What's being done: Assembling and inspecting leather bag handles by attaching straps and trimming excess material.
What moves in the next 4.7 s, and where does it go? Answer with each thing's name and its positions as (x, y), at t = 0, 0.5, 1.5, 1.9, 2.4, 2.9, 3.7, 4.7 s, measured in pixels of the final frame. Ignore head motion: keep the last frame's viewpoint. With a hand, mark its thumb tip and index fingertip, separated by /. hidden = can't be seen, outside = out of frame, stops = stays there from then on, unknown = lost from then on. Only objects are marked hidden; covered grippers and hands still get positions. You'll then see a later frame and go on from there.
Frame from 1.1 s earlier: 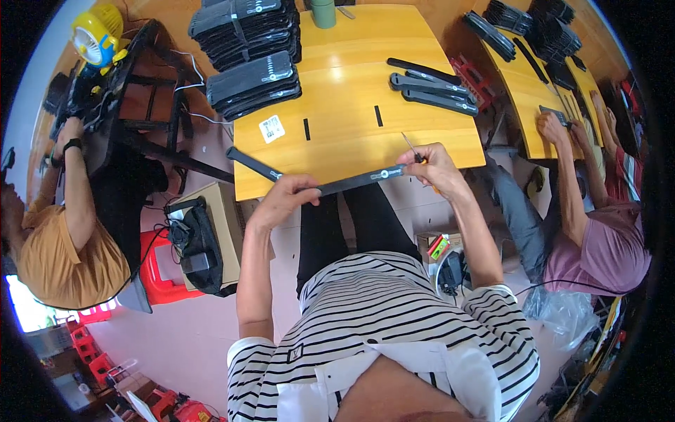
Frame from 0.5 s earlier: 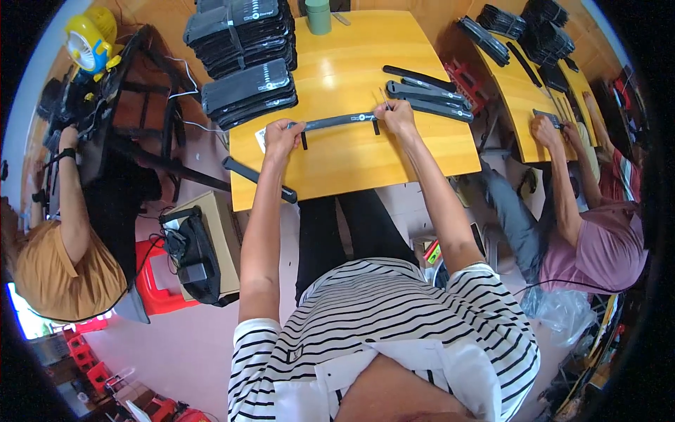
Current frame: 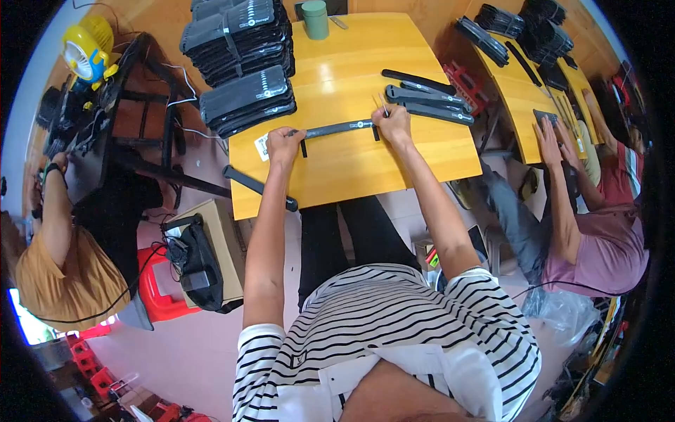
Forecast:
yellow-handled thread snips: (384, 111) (382, 111) (396, 132) (405, 144) (380, 162) hidden hidden hidden
left hand: (303, 132)/(298, 139) (300, 133)/(295, 137) (292, 140)/(293, 140) outside/(468, 421) outside (300, 275)/(306, 269) (281, 182)/(291, 177) (299, 185)/(286, 172)
right hand: (378, 116)/(376, 117) (377, 116)/(375, 116) (392, 132)/(391, 134) (391, 146)/(391, 147) (364, 162)/(363, 161) (289, 204)/(294, 189) (340, 200)/(324, 182) (334, 204)/(315, 176)

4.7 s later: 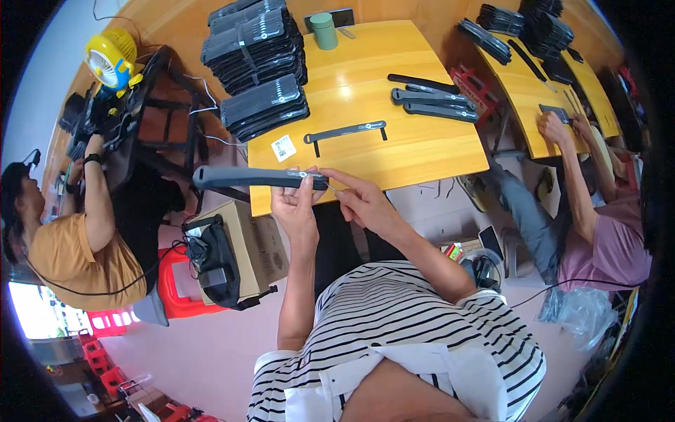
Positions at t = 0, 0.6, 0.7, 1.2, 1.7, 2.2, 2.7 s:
small stack of black straps: (259, 177) (301, 230) (285, 228) (253, 175) (283, 178) (296, 177) (302, 178)
yellow-handled thread snips: hidden (350, 220) (349, 216) (342, 196) (357, 207) (371, 218) (368, 211)
left hand: (309, 178)/(298, 167) (313, 198)/(298, 187) (314, 198)/(299, 185) (301, 184)/(299, 175) (315, 188)/(323, 182) (323, 196)/(332, 185) (331, 199)/(337, 189)
right hand: (342, 196)/(324, 170) (332, 194)/(315, 180) (331, 194)/(317, 177) (343, 196)/(328, 180) (344, 203)/(327, 190) (349, 208)/(332, 200) (353, 202)/(337, 193)

